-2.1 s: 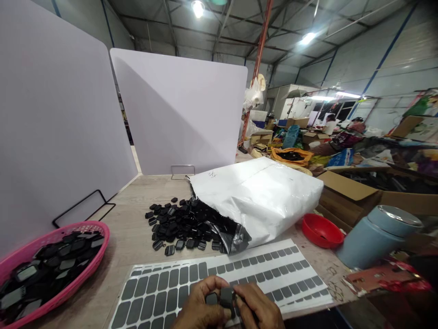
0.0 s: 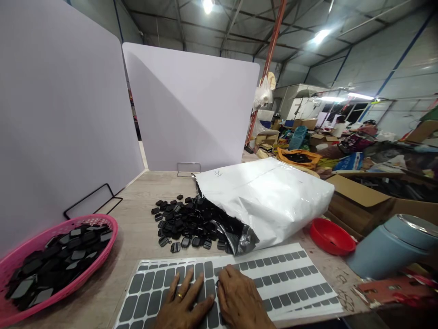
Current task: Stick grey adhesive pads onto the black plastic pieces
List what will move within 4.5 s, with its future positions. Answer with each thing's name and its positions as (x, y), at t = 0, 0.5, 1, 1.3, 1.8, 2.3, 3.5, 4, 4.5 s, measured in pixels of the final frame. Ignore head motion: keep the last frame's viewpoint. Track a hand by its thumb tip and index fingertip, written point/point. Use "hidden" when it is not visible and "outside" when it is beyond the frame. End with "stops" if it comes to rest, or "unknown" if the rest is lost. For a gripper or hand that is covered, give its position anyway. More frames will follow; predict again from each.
black plastic piece: (175, 247) (175, 247) (176, 245) (174, 250) (217, 296) (225, 304) hidden hidden hidden
grey adhesive pad: hidden hidden (221, 293) (223, 291) (229, 298) (225, 301) hidden hidden hidden
left hand: (201, 317)/(212, 296) outside/(211, 294) (176, 248)/(179, 244) (179, 249)/(176, 254) (226, 311)/(221, 287) (233, 322)/(229, 294) (204, 289)/(205, 297) unknown
right hand: (228, 284)/(221, 287) (222, 281)/(216, 281) (232, 287)/(234, 298) (237, 290)/(234, 297) (244, 301)/(235, 299) (241, 305)/(231, 305) (248, 299)/(241, 304) (231, 308)/(221, 307) (231, 289)/(235, 298)

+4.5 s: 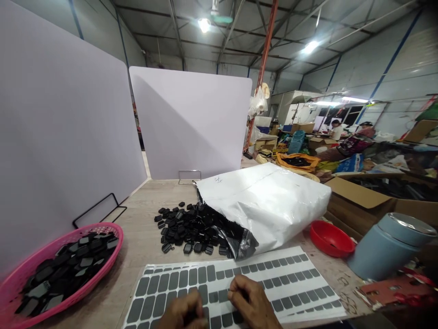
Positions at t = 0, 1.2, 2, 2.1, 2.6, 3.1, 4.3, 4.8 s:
black plastic piece: hidden (222, 284) (227, 299) (227, 299) (226, 301) (223, 295) hidden hidden
grey adhesive pad: (223, 295) (215, 319) (229, 295) (228, 296) (226, 298) hidden hidden hidden
left hand: (203, 297)/(195, 305) (221, 291)/(221, 284) (232, 312)/(232, 291) (232, 311)/(231, 290) (232, 311)/(230, 291) (228, 298)/(225, 296) (211, 298)/(224, 289) (155, 256)/(164, 244)
right hand: (231, 292)/(236, 301) (221, 317)/(214, 286) (243, 297)/(236, 300) (242, 298)/(235, 302) (240, 300)/(233, 305) (232, 300)/(227, 307) (220, 267)/(216, 270) (227, 268)/(229, 278)

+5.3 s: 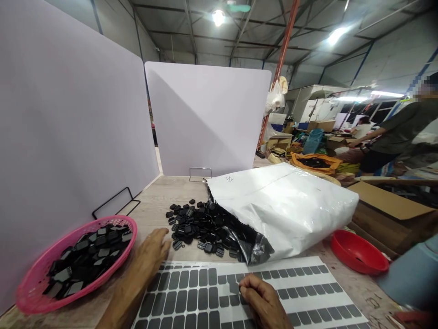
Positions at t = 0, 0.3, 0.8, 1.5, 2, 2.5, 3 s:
black plastic piece: (178, 245) (179, 242) (229, 283) (241, 298) (243, 299) (243, 302) hidden
grey adhesive pad: (234, 287) (237, 293) (230, 311) (251, 293) (242, 298) (241, 300) hidden
left hand: (167, 239)/(167, 235) (178, 245)/(179, 244) (233, 287)/(231, 276) (249, 312)/(242, 289) (250, 313)/(243, 291) (250, 309)/(244, 294) (225, 277)/(225, 281)
right hand: (241, 288)/(244, 296) (244, 292)/(245, 301) (238, 312)/(228, 289) (262, 296)/(254, 285) (257, 303)/(246, 297) (256, 307)/(246, 306) (264, 304)/(255, 307)

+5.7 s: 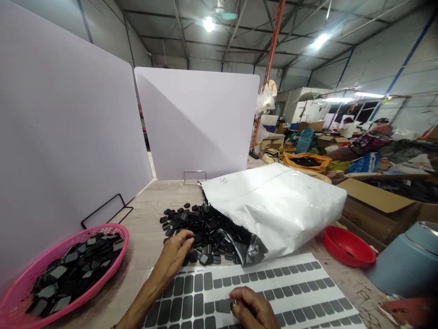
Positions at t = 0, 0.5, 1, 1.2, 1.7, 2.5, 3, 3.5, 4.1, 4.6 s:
grey adhesive pad: (223, 306) (230, 306) (237, 306) (240, 306) (237, 310) (236, 311) (236, 308) (235, 310) hidden hidden
left hand: (193, 240)/(196, 240) (234, 300)/(234, 301) (241, 327)/(237, 302) outside/(237, 303) outside/(239, 304) outside/(237, 303) outside/(237, 303) (241, 322)/(238, 303) (229, 304)/(224, 302) (205, 309)/(206, 310)

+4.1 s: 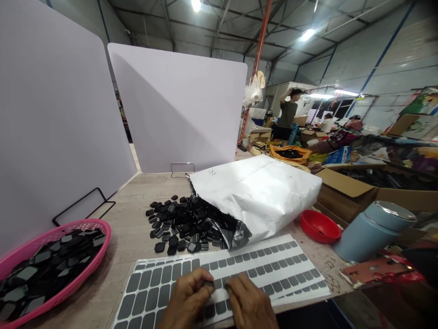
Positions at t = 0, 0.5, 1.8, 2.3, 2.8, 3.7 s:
black plastic piece: (159, 247) (159, 247) (159, 247) (179, 257) (203, 270) (221, 290)
grey adhesive pad: hidden hidden (205, 270) (207, 283) (204, 296) (222, 287)
left hand: (214, 285)/(210, 283) (191, 292)/(193, 293) (102, 246)/(107, 235) (156, 251)/(164, 250) (206, 269)/(207, 263) (227, 306)/(226, 281)
right hand: (236, 289)/(228, 293) (224, 280)/(216, 283) (214, 265)/(218, 275) (218, 278)/(217, 286) (216, 294)/(207, 276) (238, 294)/(227, 286)

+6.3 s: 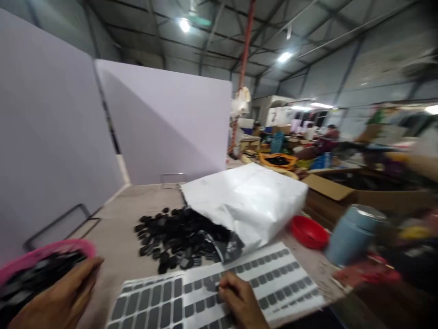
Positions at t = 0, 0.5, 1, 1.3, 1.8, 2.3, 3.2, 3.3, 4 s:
black plastic piece: hidden hidden (188, 266) (214, 295) (214, 311) (214, 309) hidden hidden hidden
grey adhesive pad: (211, 286) (211, 305) (210, 328) outside (218, 302) (214, 306) hidden hidden hidden

